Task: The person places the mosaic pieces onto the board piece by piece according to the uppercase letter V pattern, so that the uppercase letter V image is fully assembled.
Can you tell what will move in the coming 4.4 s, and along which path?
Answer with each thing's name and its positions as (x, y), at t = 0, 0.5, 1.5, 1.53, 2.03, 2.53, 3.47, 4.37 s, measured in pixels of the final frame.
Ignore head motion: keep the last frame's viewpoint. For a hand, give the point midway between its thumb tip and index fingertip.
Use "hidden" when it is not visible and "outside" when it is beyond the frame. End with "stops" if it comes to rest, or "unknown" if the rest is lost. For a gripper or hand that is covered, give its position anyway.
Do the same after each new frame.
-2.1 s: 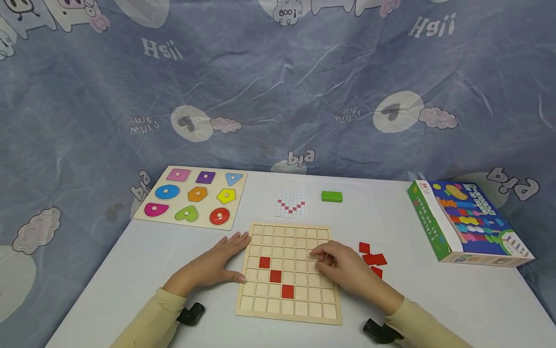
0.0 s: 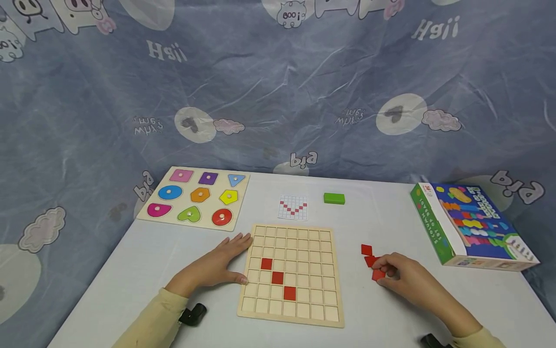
red square mosaic tile: (378, 275) (379, 276) (366, 270) (365, 268) (353, 262) (339, 258) (320, 258) (300, 254)
right hand: (381, 277) (381, 278) (371, 268) (371, 267) (359, 260) (345, 258) (327, 258) (307, 253)

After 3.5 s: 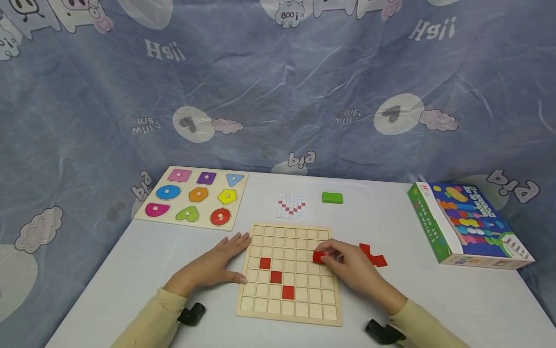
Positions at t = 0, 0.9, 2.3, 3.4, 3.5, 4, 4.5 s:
red square mosaic tile: (319, 257) (299, 254) (261, 249) (255, 250) stops
right hand: (325, 257) (305, 253) (267, 247) (261, 250) stops

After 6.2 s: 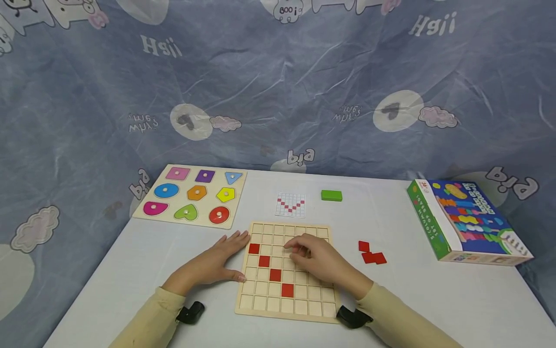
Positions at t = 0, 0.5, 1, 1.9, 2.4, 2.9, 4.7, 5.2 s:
red square mosaic tile: (368, 257) (368, 257) (368, 257) (368, 257) (367, 257) (359, 259) (344, 260) (332, 266)
right hand: (294, 253) (308, 255) (327, 255) (365, 255) (370, 256) (363, 259) (351, 260) (338, 266)

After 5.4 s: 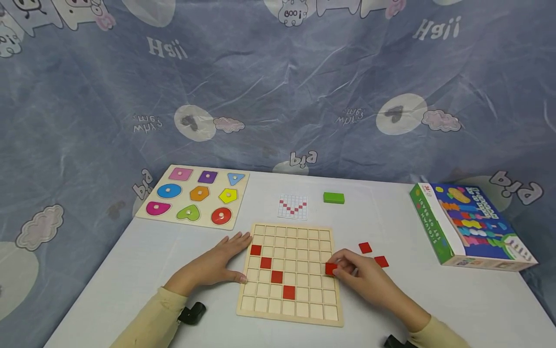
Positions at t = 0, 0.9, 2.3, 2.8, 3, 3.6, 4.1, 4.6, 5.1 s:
red square mosaic tile: (331, 269) (310, 279) (303, 280) stops
right hand: (337, 270) (317, 280) (308, 280) (308, 280) (308, 279) (319, 275) (338, 264) (352, 255) (363, 249)

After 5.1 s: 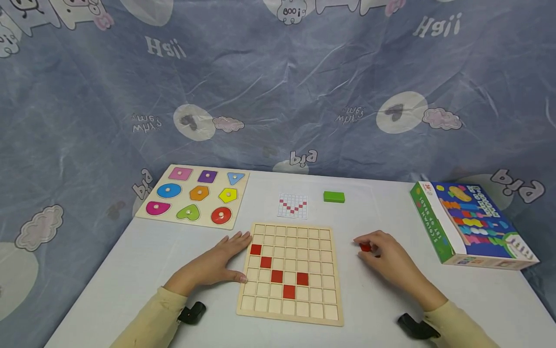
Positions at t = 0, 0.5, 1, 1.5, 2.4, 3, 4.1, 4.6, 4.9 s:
red square mosaic tile: (366, 247) (365, 247) (360, 252) (360, 255) (348, 255) (339, 259) (320, 267) (317, 267) (315, 267)
right hand: (364, 248) (369, 247) (365, 254) (364, 255) (356, 255) (347, 259) (328, 268) (325, 268) (324, 268)

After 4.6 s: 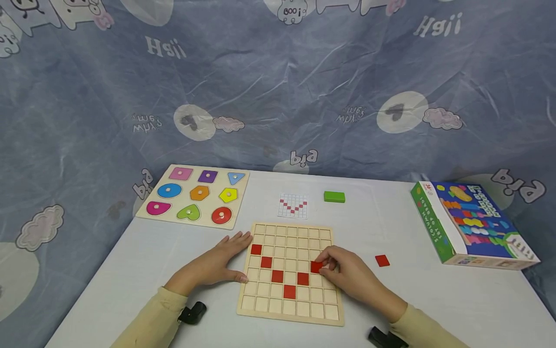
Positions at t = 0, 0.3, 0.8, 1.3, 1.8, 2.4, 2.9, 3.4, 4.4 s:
red square mosaic tile: (382, 260) (382, 260) (382, 260) (382, 260) (382, 260) (382, 260) (382, 260) (382, 260) (363, 264)
right hand: (325, 268) (324, 268) (323, 269) (327, 266) (344, 263) (362, 260) (377, 258) (386, 258) (366, 263)

